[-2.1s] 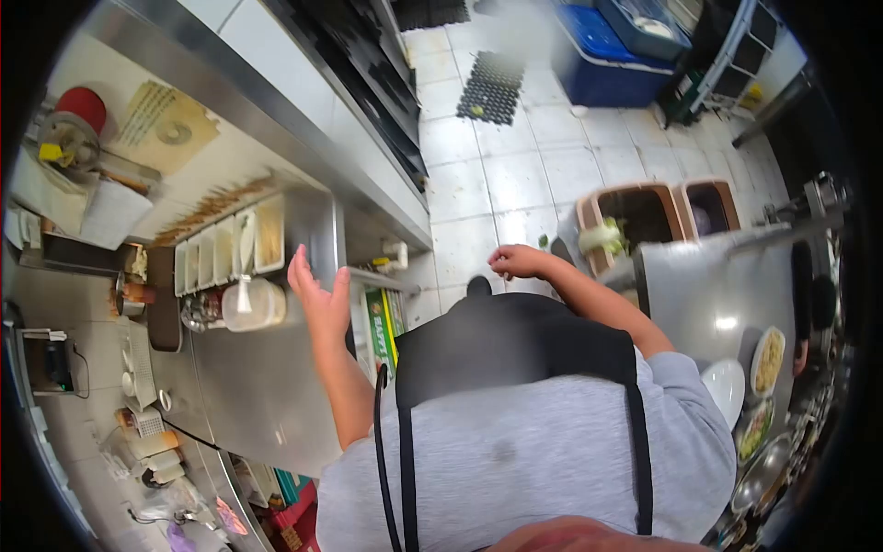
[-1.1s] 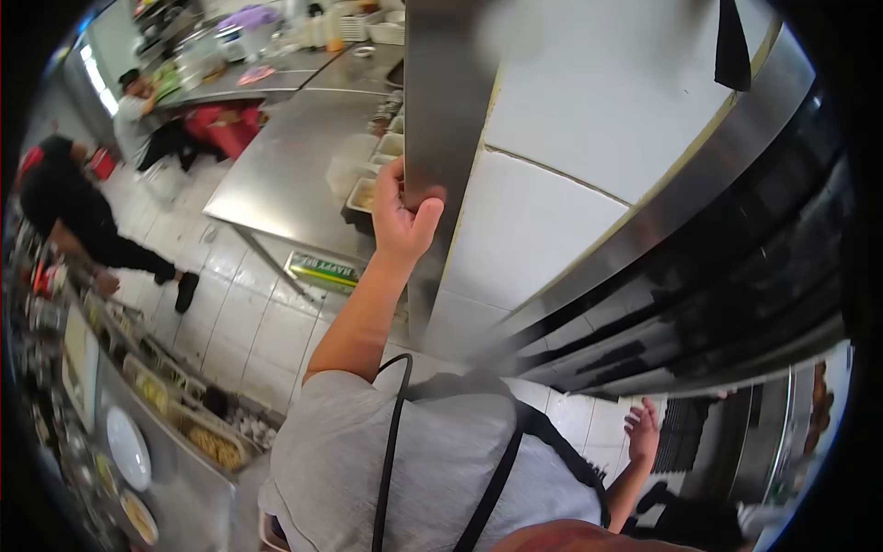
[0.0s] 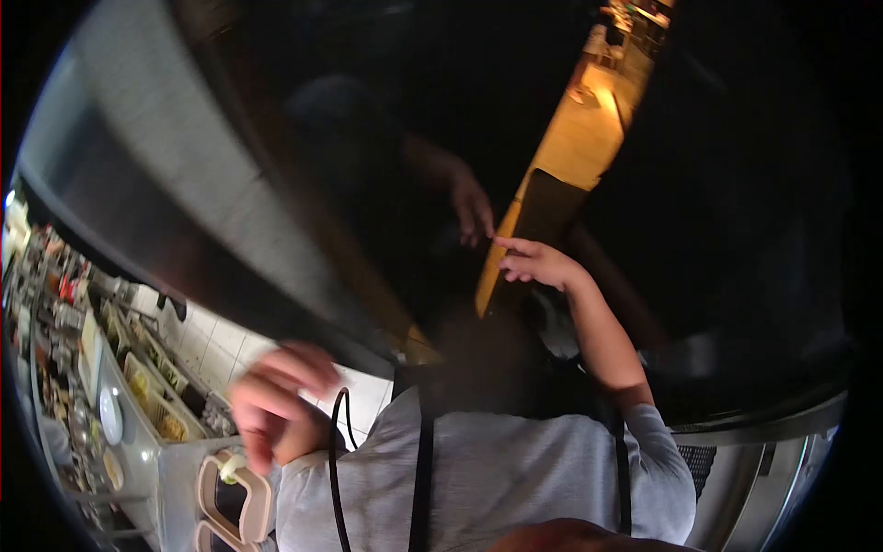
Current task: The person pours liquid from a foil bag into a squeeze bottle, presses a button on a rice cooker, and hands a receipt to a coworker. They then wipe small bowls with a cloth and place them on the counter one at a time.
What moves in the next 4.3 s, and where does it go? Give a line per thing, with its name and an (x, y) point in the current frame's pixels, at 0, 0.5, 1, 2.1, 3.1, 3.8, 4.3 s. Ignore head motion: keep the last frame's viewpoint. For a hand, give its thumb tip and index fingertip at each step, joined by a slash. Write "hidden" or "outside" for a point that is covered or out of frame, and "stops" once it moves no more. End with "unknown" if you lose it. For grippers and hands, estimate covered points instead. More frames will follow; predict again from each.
black strip curtain: (469, 207) (588, 270) (587, 162) hidden outside (587, 254) (543, 506)
left hand: (266, 455)/(300, 401) (527, 146)/(483, 128) (412, 68)/(376, 65) (407, 20)/(405, 4) (414, 25)/(406, 10) (485, 232)/(463, 258) outside
right hand: (509, 261)/(501, 237) (647, 198)/(641, 179) (678, 134)/(682, 117) outside (404, 28)/(400, 31) (435, 189)/(434, 188) (246, 167)/(218, 128)

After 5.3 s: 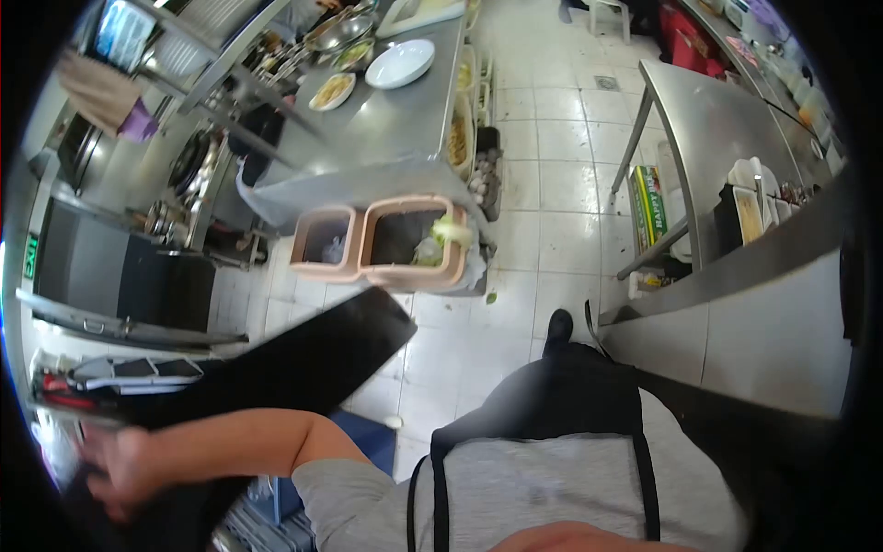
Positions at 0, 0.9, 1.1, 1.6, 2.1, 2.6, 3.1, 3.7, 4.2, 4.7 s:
left hand: (99, 499)/(82, 486) outside outside outside (656, 10)/(664, 10) (614, 13)/(614, 18) (621, 11)/(620, 15) (659, 4)/(657, 7) (708, 17)/(707, 20) (742, 55)/(740, 57)
right hand: (208, 414)/(183, 389) (718, 141)/(730, 143) unknown

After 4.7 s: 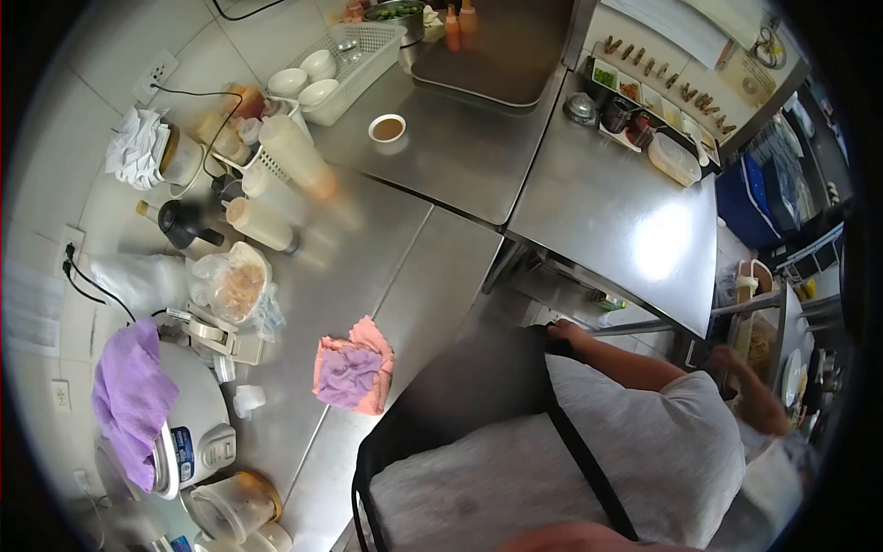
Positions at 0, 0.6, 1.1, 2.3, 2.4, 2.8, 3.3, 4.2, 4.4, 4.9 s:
left hand: (381, 366)/(385, 366) (408, 366)/(411, 366) (414, 329)/(418, 326) (381, 288)/(378, 301) (335, 229)/(324, 236) unknown
right hand: (545, 330)/(547, 332) (526, 295)/(531, 293) (414, 156)/(412, 168) (442, 143)/(445, 146) (439, 138)/(443, 141) stops

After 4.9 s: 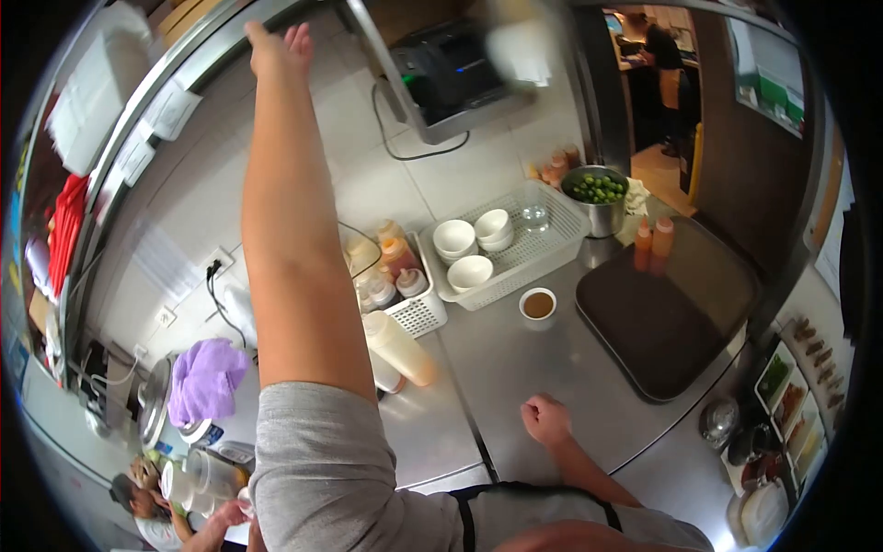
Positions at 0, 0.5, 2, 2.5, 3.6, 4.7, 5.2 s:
large purple cloth: (207, 381) (207, 381) (207, 381) (207, 381) (249, 522) (363, 471) (370, 464)
white paper receipt: (172, 110) (225, 53) (287, 25) hidden hidden hidden hidden
white paper receipt: (135, 159) (135, 159) (231, 48) hidden hidden hidden hidden
left hand: (248, 24)/(272, 36) (236, 65)/(236, 68) (230, 54)/(235, 62) (245, 361)/(223, 315) (286, 512)/(259, 488) (287, 491)/(286, 481) (308, 490)/(290, 470)
right hand: (526, 407)/(530, 409) (525, 407)/(530, 408) (526, 407)/(530, 408) (523, 403)/(527, 403) (412, 478)/(410, 466) (346, 468)/(338, 472) (300, 481)/(298, 466)

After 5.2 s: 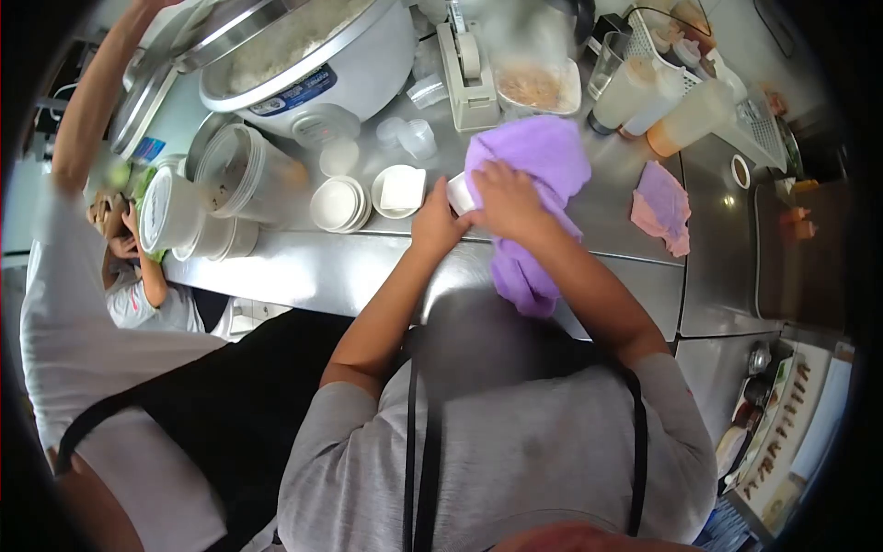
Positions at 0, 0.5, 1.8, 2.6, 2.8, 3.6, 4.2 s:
large purple cloth: (533, 200) (536, 207) (550, 243) (568, 271) (617, 285) (557, 243) (561, 254)
white square dish: (462, 193) (482, 189) hidden (511, 180) (511, 180) hidden hidden
white square dish: (403, 188) (403, 188) (469, 188) (492, 211) (480, 175) (561, 153) (561, 153)
small white round bowl: (393, 197) (393, 197) (393, 197) (393, 197) (393, 197) (406, 186) (500, 229)
left hand: (471, 219)/(438, 178) (493, 214)/(459, 184) (476, 204)/(465, 198) (500, 191)/(504, 186) (473, 160)/(472, 147) (422, 207)/(418, 192) (506, 192)/(535, 201)
right hand: (478, 204)/(484, 178) (517, 188)/(511, 174) (518, 218)/(517, 191) (558, 295)/(551, 258) (661, 287)/(649, 253) (492, 262)/(485, 238) (518, 271)/(523, 234)

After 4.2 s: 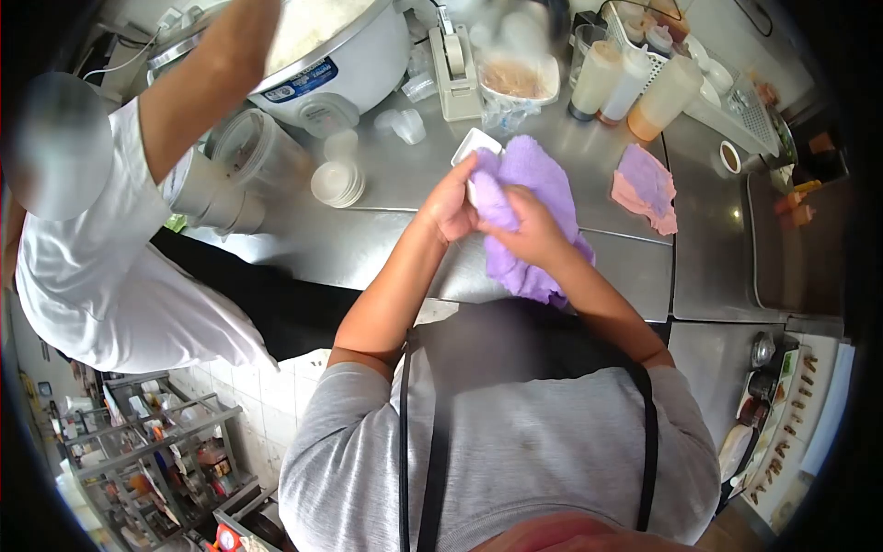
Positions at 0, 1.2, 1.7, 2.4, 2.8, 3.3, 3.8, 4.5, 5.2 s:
large purple cloth: (531, 214) (653, 268) (615, 246) (597, 231) (588, 226) (580, 246) (556, 250) (556, 250) (607, 242)
small white round bowl: (472, 190) (491, 141) stops
stack of small white bowls: (337, 182) hidden (377, 172) (559, 182) stops
small white sauce bowl: hidden hidden (343, 143) hidden hidden (437, 162) (440, 164) stops
small white sauce bowl: (341, 145) (341, 145) (341, 145) (341, 145) (341, 145) (341, 145) (341, 145) (341, 145) (405, 151)
left hand: (474, 155)/(504, 166) (400, 147)/(379, 136) (390, 183)/(385, 184) (579, 187)/(578, 197) (570, 163)/(585, 173) (427, 148)/(422, 142) (527, 134)/(524, 120) (403, 169)/(396, 162) (416, 170)/(410, 155)
right hand: (487, 224)/(490, 191) (747, 264)/(721, 219) (676, 204)/(650, 168) (589, 191)/(604, 165) (562, 232)/(565, 200) (596, 230)/(597, 201) (630, 180)/(644, 165) (586, 120)/(576, 109) (656, 262)/(624, 221)

